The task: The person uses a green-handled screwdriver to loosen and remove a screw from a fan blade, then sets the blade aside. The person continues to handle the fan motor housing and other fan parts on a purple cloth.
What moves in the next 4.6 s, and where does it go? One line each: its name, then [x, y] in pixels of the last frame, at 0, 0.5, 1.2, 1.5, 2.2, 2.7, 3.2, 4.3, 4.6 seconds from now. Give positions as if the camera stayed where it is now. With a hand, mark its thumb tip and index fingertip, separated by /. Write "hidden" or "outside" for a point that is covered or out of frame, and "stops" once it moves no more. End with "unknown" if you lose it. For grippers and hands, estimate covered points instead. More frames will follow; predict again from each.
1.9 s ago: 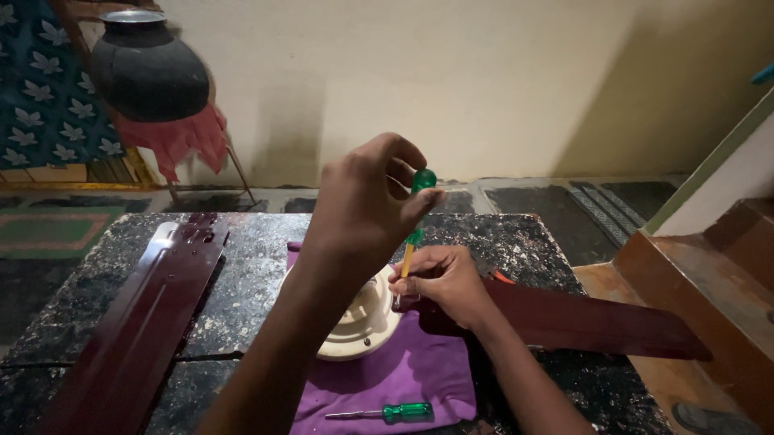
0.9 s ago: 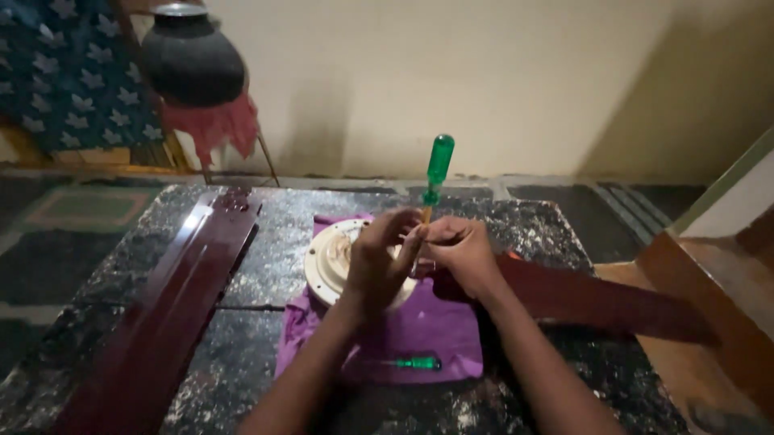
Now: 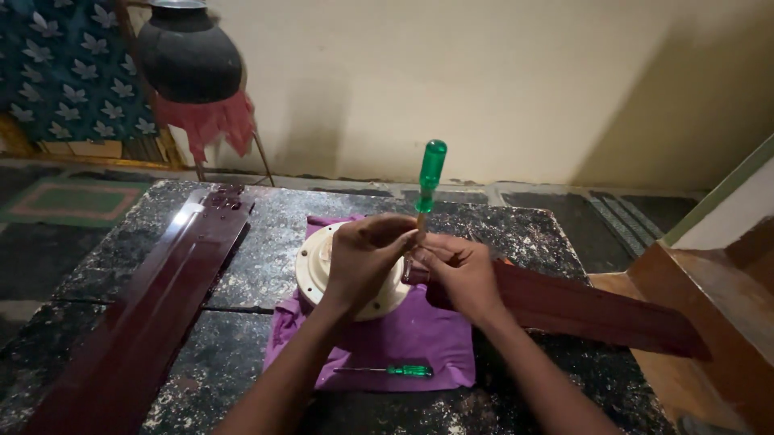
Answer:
right hand: [421, 253]/[412, 238] [500, 156]/[493, 109] [452, 168]/[431, 145] [451, 166]/[442, 144] [435, 166]/[436, 142] [451, 164]/[442, 146] [461, 166]/[448, 143] [448, 170]/[437, 142] [451, 170]/[438, 150]

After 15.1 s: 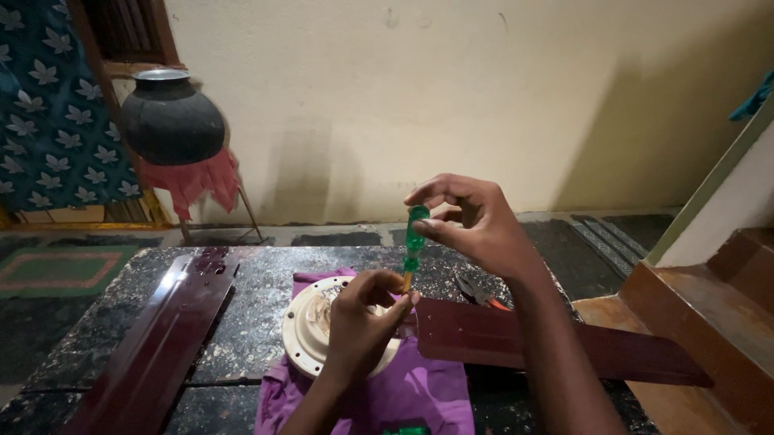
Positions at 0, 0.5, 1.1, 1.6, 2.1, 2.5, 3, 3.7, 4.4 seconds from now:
right hand: [416, 228]/[412, 207] [416, 222]/[411, 207] [421, 229]/[405, 197] [410, 230]/[406, 202] [403, 230]/[402, 205] [419, 226]/[416, 215] [415, 228]/[429, 226] [413, 231]/[420, 218] [410, 228]/[397, 210]

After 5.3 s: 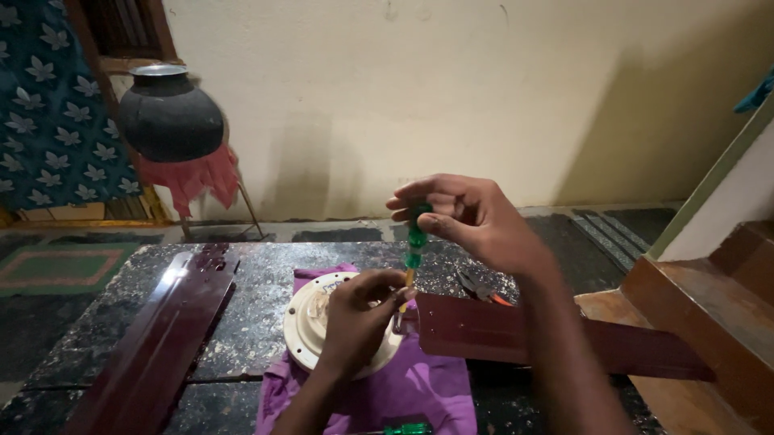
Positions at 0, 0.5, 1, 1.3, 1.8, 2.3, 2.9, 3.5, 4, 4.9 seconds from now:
right hand: [417, 224]/[401, 200] [415, 223]/[405, 202] [420, 222]/[401, 207] [418, 225]/[408, 205] [415, 227]/[397, 208] [415, 226]/[400, 213] [414, 230]/[388, 204] [414, 232]/[393, 203] [418, 230]/[403, 216] [408, 227]/[383, 199]

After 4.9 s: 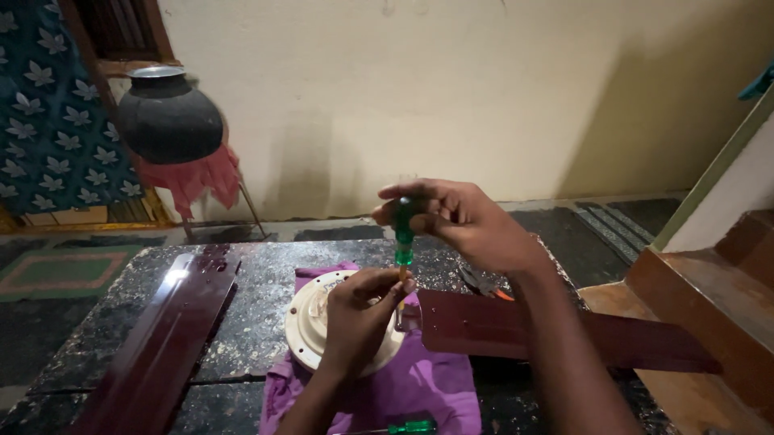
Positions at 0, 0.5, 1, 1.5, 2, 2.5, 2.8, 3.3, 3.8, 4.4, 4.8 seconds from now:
right hand: [408, 223]/[382, 195] [407, 228]/[394, 212] [411, 225]/[393, 206] [424, 172]/[428, 226] [387, 181]/[413, 228] [379, 186]/[398, 224] [401, 209]/[423, 239] [379, 198]/[416, 226] [383, 189]/[412, 225] [404, 185]/[407, 233] [389, 205]/[416, 226]

